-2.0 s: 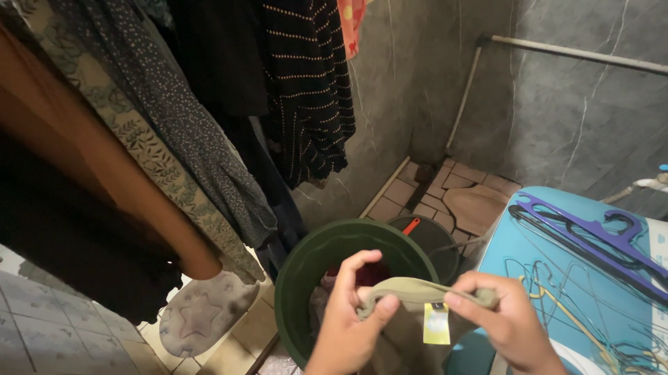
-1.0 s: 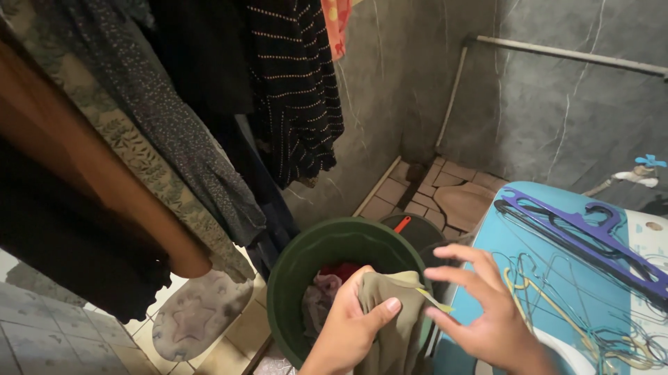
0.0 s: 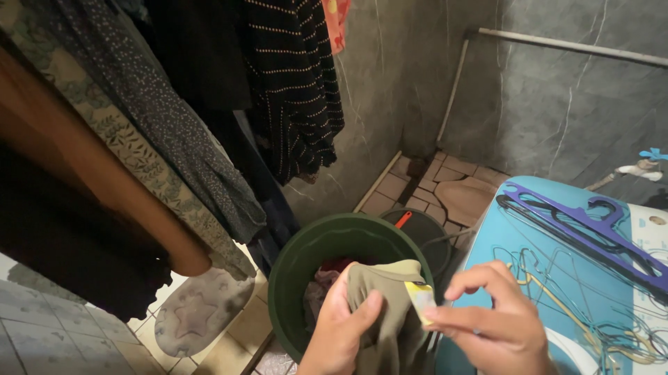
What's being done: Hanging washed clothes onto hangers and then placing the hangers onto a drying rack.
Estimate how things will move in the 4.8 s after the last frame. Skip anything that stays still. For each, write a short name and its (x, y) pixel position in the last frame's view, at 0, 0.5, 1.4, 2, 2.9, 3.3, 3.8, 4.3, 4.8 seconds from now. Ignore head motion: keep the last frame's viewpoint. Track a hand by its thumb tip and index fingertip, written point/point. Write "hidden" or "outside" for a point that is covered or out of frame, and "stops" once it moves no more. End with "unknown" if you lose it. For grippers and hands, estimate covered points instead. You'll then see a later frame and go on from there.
olive green T-shirt: (390, 318) (382, 309) (387, 309) (366, 323) (364, 305) (375, 298) (371, 296) (367, 301) (395, 283)
left hand: (378, 295)/(381, 267) (393, 302)/(377, 276) (402, 301)/(382, 280) (349, 330)/(336, 301) (365, 248)/(370, 253) (368, 273)/(369, 233) (348, 275)/(340, 238) (352, 279)/(357, 262) (359, 317)/(343, 295)
right hand: (435, 322)/(433, 307) (434, 314)/(433, 304) (451, 316)/(444, 318) (407, 321)/(398, 277) (426, 250)/(424, 246) (394, 290)/(386, 270) (415, 261)/(404, 262) (406, 258)/(412, 228) (453, 233)/(443, 236)

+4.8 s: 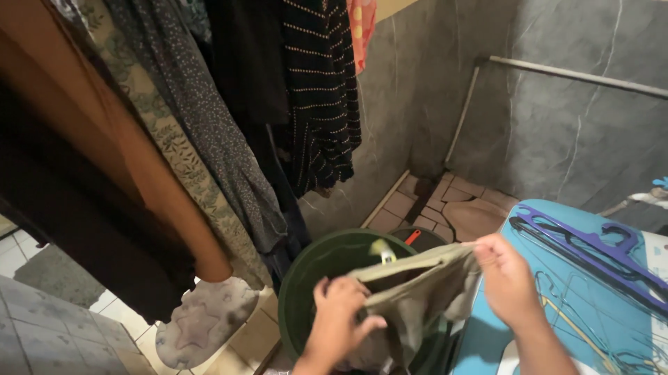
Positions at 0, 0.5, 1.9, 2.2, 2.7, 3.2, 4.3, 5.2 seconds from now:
olive green T-shirt: (420, 294) (418, 293) (382, 307) (403, 314) (452, 349) (448, 335) (442, 330) (412, 286)
turquoise wire hanger: hidden hidden hidden hidden hidden (546, 363) (516, 334) (526, 293)
pale yellow hanger: (579, 333) (579, 333) (579, 333) (579, 333) (579, 333) (605, 351) (604, 335) (604, 335)
left hand: (383, 326)/(367, 304) (341, 268)/(339, 233) (361, 272)/(354, 283) (381, 274)/(369, 275) (450, 317)/(439, 332) (458, 324)/(457, 325) (434, 311)/(442, 318) (392, 278)/(406, 246)
right hand: (478, 247)/(467, 250) (498, 263)/(509, 246) (481, 282)/(454, 261) (477, 303)/(463, 284) (536, 354)/(543, 343) (581, 368)/(586, 374) (588, 350)/(584, 353) (573, 305)/(569, 303)

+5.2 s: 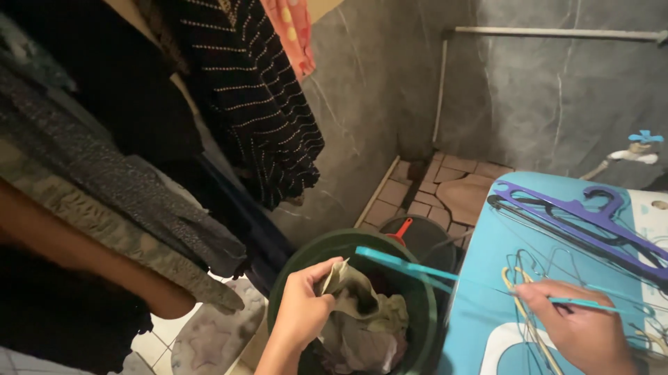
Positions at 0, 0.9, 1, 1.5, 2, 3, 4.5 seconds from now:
olive green T-shirt: (355, 302) (367, 252) (384, 247) (459, 251) (439, 306) (383, 274) (378, 286)
turquoise wire hanger: (480, 286) (425, 274) (439, 267) (470, 278) (451, 285) (414, 223) (335, 233)
left hand: (333, 298)/(345, 261) (397, 288)/(395, 266) (424, 297)/(424, 279) (409, 321)/(393, 298) (404, 339)/(401, 319) (326, 256)/(289, 237) (298, 269)/(291, 270)
right hand: (527, 292)/(525, 289) (443, 285)/(442, 294) (449, 270)/(449, 278) (516, 210)/(507, 219) (496, 213)/(489, 218) (414, 219)/(398, 225) (481, 222)/(482, 210)

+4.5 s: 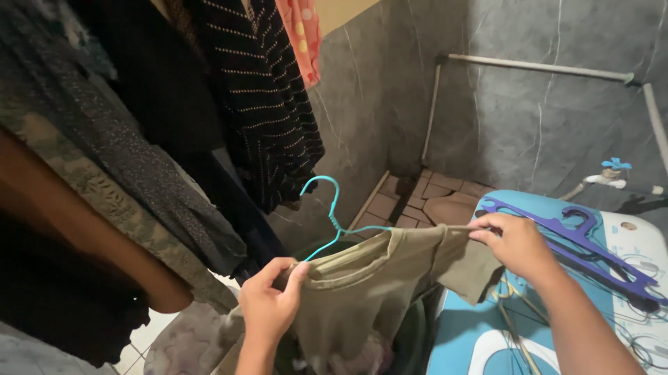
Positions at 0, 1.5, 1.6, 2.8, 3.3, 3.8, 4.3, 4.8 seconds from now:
olive green T-shirt: (371, 292) (239, 364) (178, 367) hidden hidden hidden hidden hidden
turquoise wire hanger: (340, 233) outside outside hidden hidden hidden hidden hidden
black ruffle-hem top: (63, 292) (63, 292) (63, 292) (63, 292) (63, 292) (63, 292) outside outside
left hand: (302, 265)/(295, 266) (37, 358)/outside outside unknown
right hand: (473, 235)/(473, 224) (266, 286)/(250, 269) (181, 289)/(162, 264) unknown

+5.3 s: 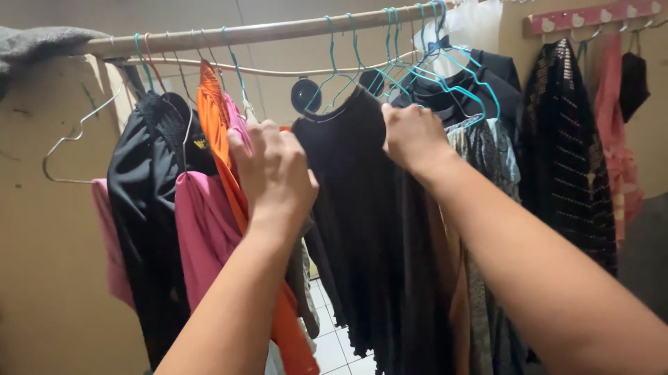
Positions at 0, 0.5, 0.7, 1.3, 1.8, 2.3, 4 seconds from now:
black ruffle-hem top: (365, 229) (352, 216) (353, 219) (367, 227) (412, 306) stops
left hand: (294, 162)/(282, 141) (414, 154)/(373, 91) (390, 161)/(385, 108) (398, 190)/(393, 152) (444, 299)/(447, 259) outside outside
right hand: (397, 128)/(390, 114) (418, 112)/(414, 88) (428, 116)/(420, 96) (435, 172)/(432, 156) (535, 296)/(527, 266) outside outside

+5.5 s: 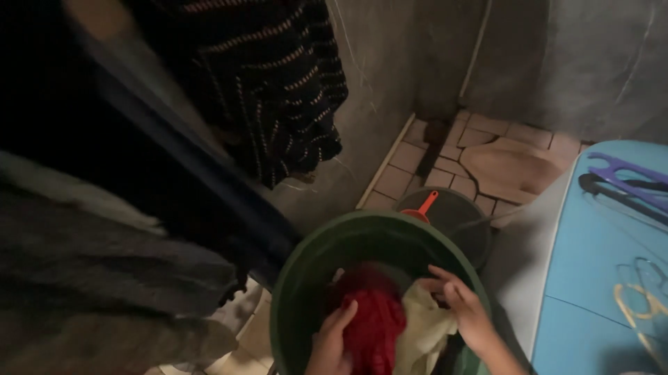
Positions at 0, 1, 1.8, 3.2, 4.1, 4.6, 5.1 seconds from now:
red garment: (371, 323) (457, 300) outside (388, 329) outside (413, 257) (418, 328)
light green garment: (423, 328) outside outside outside outside outside hidden
left hand: (354, 304)/(355, 309) (313, 297)/(329, 287) outside/(419, 373) (379, 331)/(408, 340) outside (337, 288)/(334, 243) (359, 329)/(361, 305)
right hand: (448, 282)/(429, 273) (605, 311)/(583, 274) (554, 324)/(534, 287) (511, 356)/(501, 314) outside/(496, 351) (497, 321)/(490, 257) (478, 328)/(462, 296)

